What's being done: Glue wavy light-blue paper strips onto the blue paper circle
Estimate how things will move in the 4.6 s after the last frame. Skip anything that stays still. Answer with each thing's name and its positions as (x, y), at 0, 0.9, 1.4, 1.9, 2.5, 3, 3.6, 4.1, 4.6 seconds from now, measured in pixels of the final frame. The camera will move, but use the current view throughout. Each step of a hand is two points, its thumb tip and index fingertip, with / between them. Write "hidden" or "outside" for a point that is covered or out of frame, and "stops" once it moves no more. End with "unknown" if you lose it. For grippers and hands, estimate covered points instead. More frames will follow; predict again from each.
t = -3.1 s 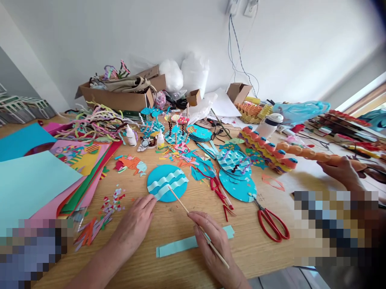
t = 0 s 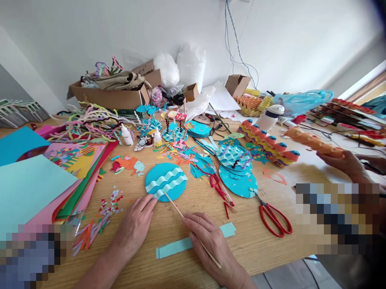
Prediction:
wooden skewer: (192, 230) (192, 228) (192, 227) (190, 227) (191, 228) (193, 228) (193, 228) (210, 239) (191, 230)
left hand: (150, 208)/(159, 199) (150, 208)/(158, 199) (149, 208)/(158, 199) (149, 208)/(158, 199) (149, 208)/(158, 199) (149, 208)/(158, 199) (149, 209)/(159, 199) (137, 204)/(148, 198) (143, 208)/(157, 203)
right hand: (193, 234)/(179, 221) (191, 231)/(177, 221) (192, 231)/(177, 220) (190, 230)/(176, 220) (191, 231)/(176, 221) (192, 229)/(177, 218) (193, 229)/(179, 218) (209, 242)/(196, 228) (190, 231)/(174, 223)

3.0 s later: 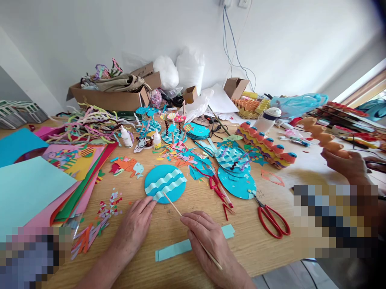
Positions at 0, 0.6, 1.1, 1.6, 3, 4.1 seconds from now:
wooden skewer: (192, 230) (193, 231) (209, 241) (191, 233) (185, 199) (203, 203)
blue paper circle with wavy strips: (165, 185) (165, 185) (165, 185) (165, 185) (164, 184) (154, 200)
left hand: (149, 210)/(157, 201) (148, 211)/(158, 201) (137, 206)/(147, 200) (142, 211)/(156, 206) (150, 171)/(156, 167) (138, 203)/(139, 194)
right hand: (191, 231)/(176, 221) (193, 232)/(179, 220) (209, 244)/(196, 231) (189, 233)/(174, 225) (177, 214)/(176, 194) (192, 216)/(190, 197)

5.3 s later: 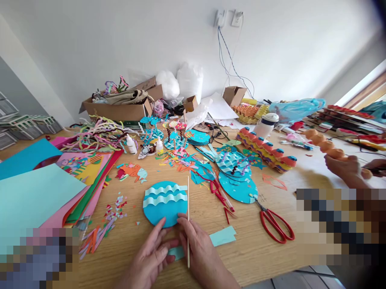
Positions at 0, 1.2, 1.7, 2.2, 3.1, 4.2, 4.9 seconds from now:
wooden skewer: (188, 221) (237, 213) (230, 194) (242, 213) stops
glue bottle with yellow label: (159, 147) (159, 147) (159, 147) (162, 160) (175, 213) (155, 205) (151, 205)
left hand: (164, 244)/(165, 220) (145, 231)/(152, 229) (161, 154)/(159, 150) unknown
right hand: (184, 233)/(174, 223) (244, 244)/(229, 222) (233, 210)/(230, 207) (245, 216)/(244, 216) (177, 224)/(185, 206) (148, 213)/(154, 204) (146, 212)/(152, 210)

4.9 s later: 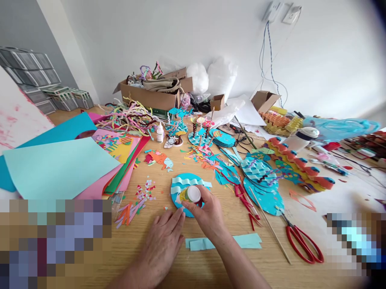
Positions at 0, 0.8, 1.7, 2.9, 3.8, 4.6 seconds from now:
right hand: (182, 200)/(188, 200) (182, 199)/(188, 200) (180, 199)/(188, 203) (179, 199)/(185, 200) (177, 197)/(187, 202) (178, 199)/(179, 191)

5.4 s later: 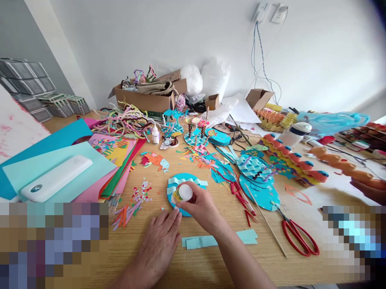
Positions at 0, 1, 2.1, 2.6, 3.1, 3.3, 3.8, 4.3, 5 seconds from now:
right hand: (176, 203)/(177, 193) (173, 198)/(177, 195) (174, 200)/(181, 201) (174, 201)/(178, 196) stops

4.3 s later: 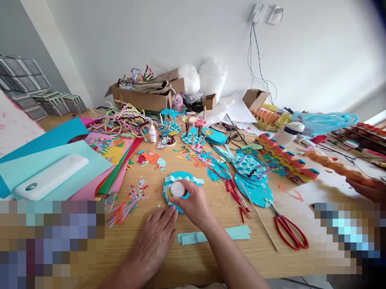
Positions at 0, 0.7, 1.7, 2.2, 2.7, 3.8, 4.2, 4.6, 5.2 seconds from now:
glue bottle with yellow label: (176, 190) (176, 193) (176, 193) (186, 191) (222, 192) (218, 196) stops
left hand: (171, 226)/(178, 213) (173, 226)/(177, 213) (172, 228)/(177, 213) (171, 227)/(178, 212) (175, 227)/(181, 214) (188, 226)/(195, 213) stops
right hand: (170, 197)/(172, 191) (170, 199)/(173, 193) (171, 200)/(173, 193) (178, 198)/(182, 189) (213, 197)/(214, 189) (210, 198)/(213, 197) stops

